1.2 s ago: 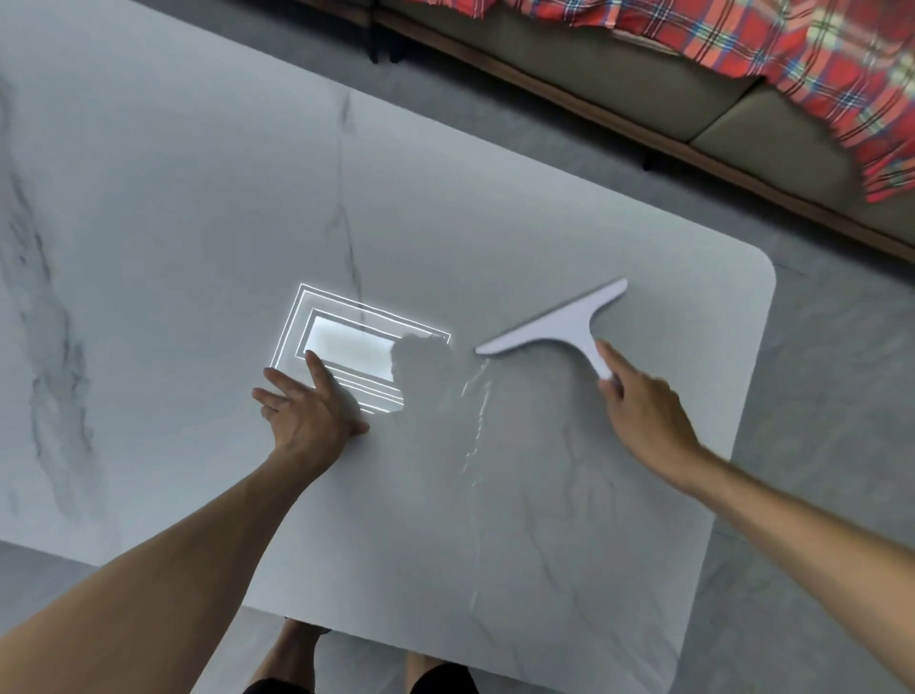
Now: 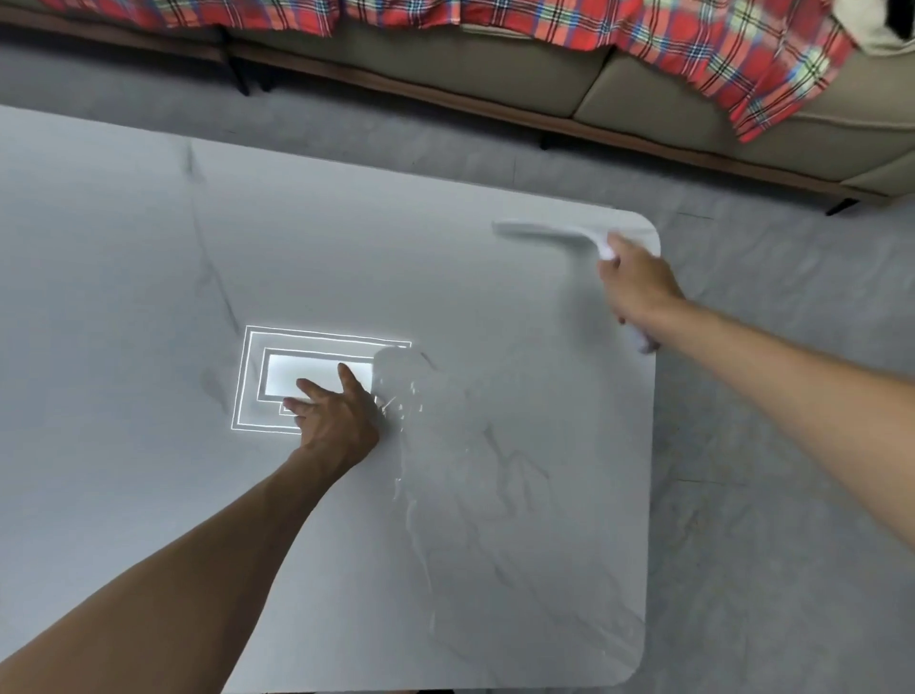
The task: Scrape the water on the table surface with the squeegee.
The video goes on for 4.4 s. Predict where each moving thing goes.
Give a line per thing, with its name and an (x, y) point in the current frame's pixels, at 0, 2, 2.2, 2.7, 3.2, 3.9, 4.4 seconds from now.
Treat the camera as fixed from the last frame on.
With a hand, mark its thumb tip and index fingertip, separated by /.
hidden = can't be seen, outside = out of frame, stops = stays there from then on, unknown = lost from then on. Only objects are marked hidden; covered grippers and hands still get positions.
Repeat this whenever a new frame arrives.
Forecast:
white squeegee: (598, 240) (539, 308) (515, 392) (537, 395) (385, 391) (384, 634) (414, 639)
left hand: (354, 410)/(334, 364) (301, 506)/(284, 451) (308, 531)/(294, 479) (289, 569)/(279, 518) (263, 600)/(251, 540) outside/(250, 640) outside/(310, 646)
right hand: (610, 254)/(596, 248) (551, 342)/(544, 333) (530, 443)/(529, 399) (550, 417)/(536, 396) (407, 435)/(406, 391) (435, 677)/(419, 637) (470, 643)/(445, 615)

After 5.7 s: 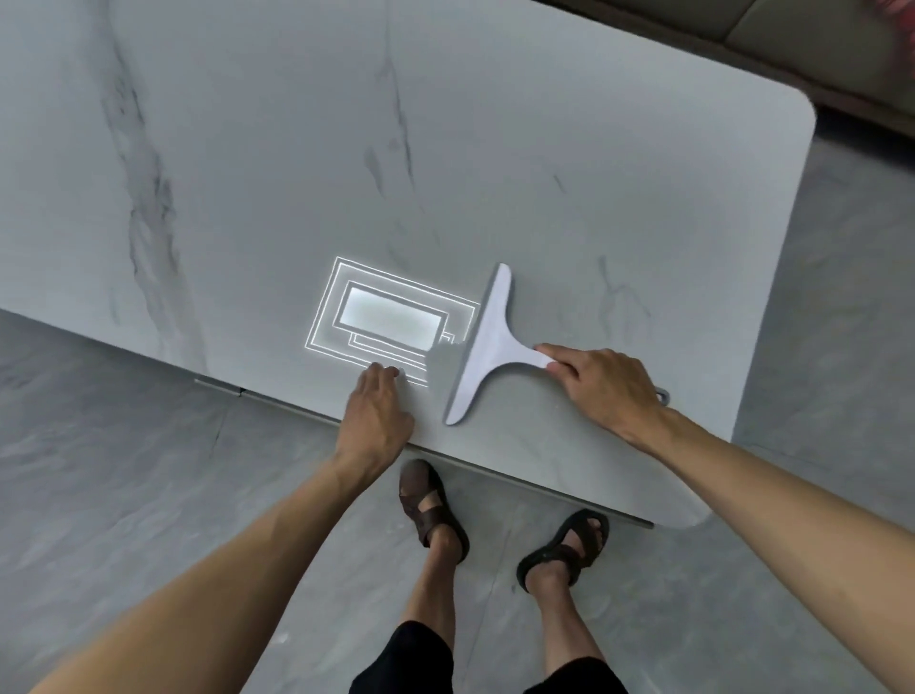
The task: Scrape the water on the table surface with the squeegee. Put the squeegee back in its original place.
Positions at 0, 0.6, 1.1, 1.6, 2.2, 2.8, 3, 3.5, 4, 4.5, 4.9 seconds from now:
white squeegee: (503, 348) (665, 369) (518, 470) (675, 432) (529, 414) (715, 304) (775, 235) (723, 318) (548, 418) (701, 391) (785, 413)
left hand: (404, 415)/(400, 377) (471, 425)/(470, 390) (476, 454)/(460, 405) (508, 454)/(502, 415) (482, 416)/(469, 376) (542, 423)/(525, 366) (546, 421)/(526, 359) (506, 405)/(502, 365) (443, 443)/(434, 409) (522, 444)/(515, 419) (739, 550)/(702, 514)
right hand: (559, 363)/(544, 346) (721, 392)/(702, 370) (569, 474)/(546, 454) (737, 438)/(710, 418) (587, 401)/(563, 389) (783, 318)/(757, 315) (798, 264)/(774, 262) (749, 358)/(737, 330) (604, 427)/(584, 405) (776, 429)/(768, 441) (855, 476)/(842, 489)

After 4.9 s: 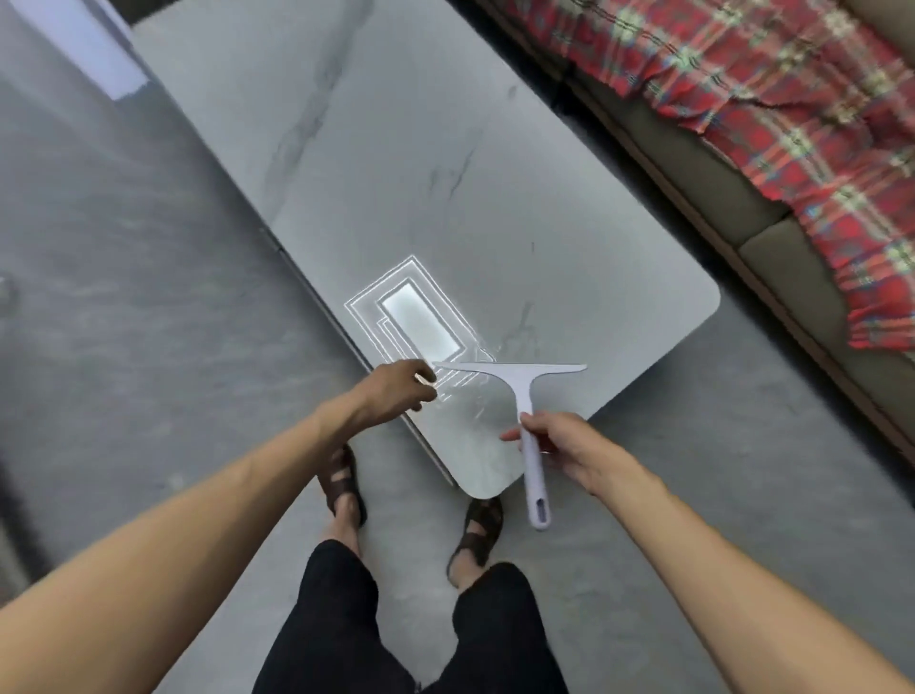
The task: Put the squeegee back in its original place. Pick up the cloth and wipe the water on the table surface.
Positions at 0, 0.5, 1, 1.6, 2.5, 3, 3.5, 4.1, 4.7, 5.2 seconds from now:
white squeegee: (520, 385) (351, 540) outside outside outside outside outside outside hidden hidden
gray cloth: hidden hidden outside outside outside outside outside outside outside (659, 649)
left hand: (432, 390)/(435, 381) outside outside outside outside outside outside outside outside outside
right hand: (521, 417)/(512, 423) (320, 634)/(322, 649) outside outside outside outside outside outside outside outside

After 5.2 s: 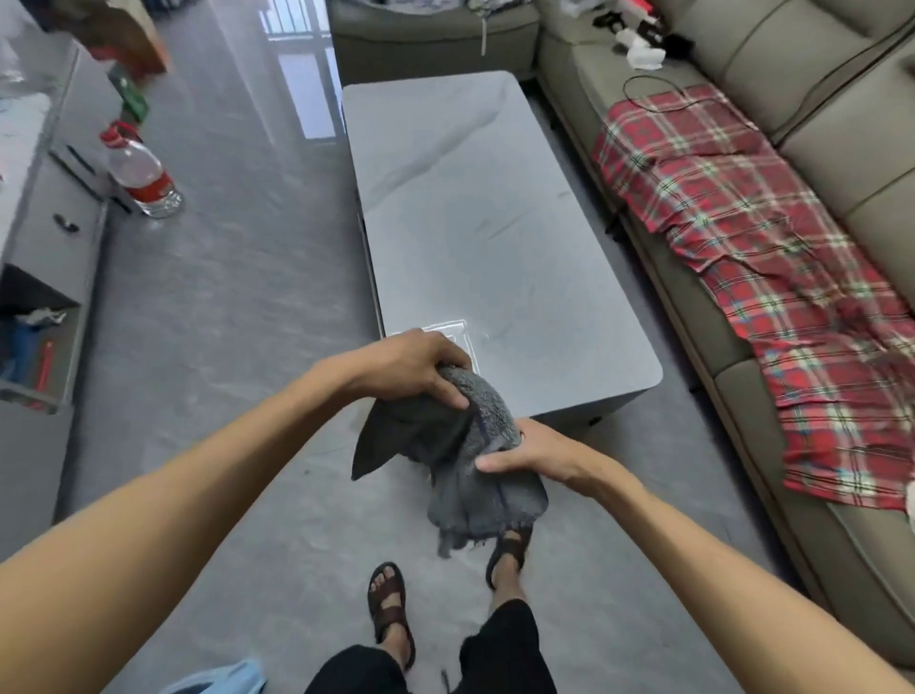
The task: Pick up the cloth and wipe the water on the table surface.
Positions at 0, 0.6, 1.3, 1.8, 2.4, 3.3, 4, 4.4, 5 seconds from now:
gray cloth: (460, 455) (593, 342) (570, 336) (453, 339) (447, 351) (502, 365) (511, 380) (449, 416) (593, 373)
left hand: (468, 410)/(455, 396) (502, 297)/(503, 299) (401, 353)/(388, 356) (381, 357)/(382, 359) (379, 367)/(382, 372) (421, 378)/(401, 374) (389, 377)/(390, 383) (400, 390)/(385, 391) (437, 387)/(417, 385)
right hand: (472, 470)/(468, 454) (594, 311)/(590, 313) (531, 319)/(542, 308) (431, 345)/(421, 338) (400, 345)/(425, 325) (489, 376)/(474, 357) (469, 365)/(488, 356) (421, 433)/(411, 410) (564, 365)/(577, 349)

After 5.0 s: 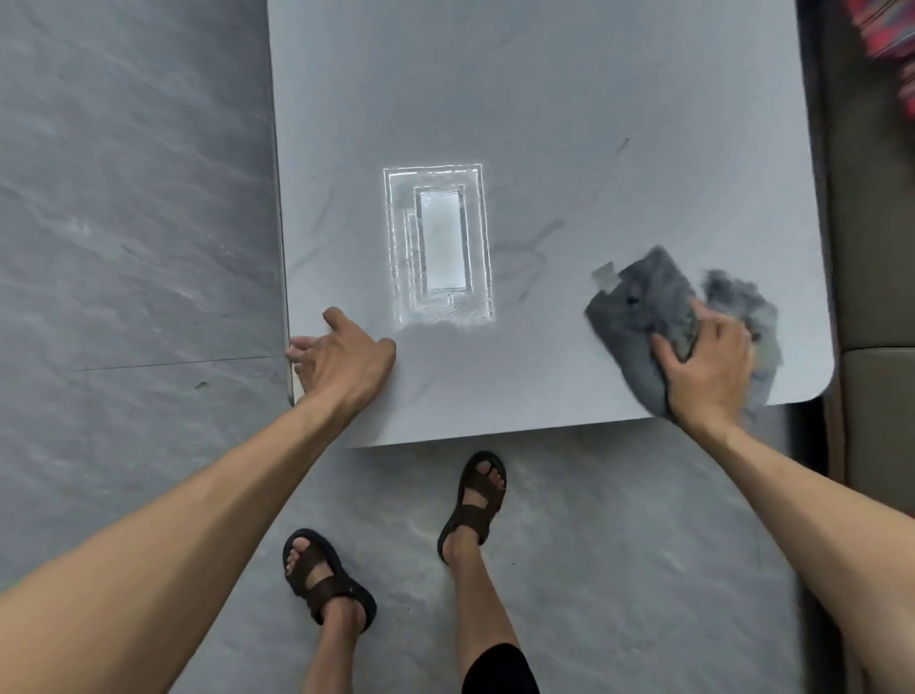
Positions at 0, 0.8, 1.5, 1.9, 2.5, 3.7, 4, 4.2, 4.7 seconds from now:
gray cloth: (681, 332) (566, 299) (310, 401) (40, 566) outside outside outside outside outside
left hand: (374, 348)/(336, 331) (276, 350)/(276, 336) (257, 482)/(261, 461) (73, 596)/(62, 559) outside outside outside outside outside
right hand: (653, 334)/(689, 304) (550, 279)/(562, 251) (270, 401)/(297, 359) (123, 471)/(128, 454) outside outside outside outside outside

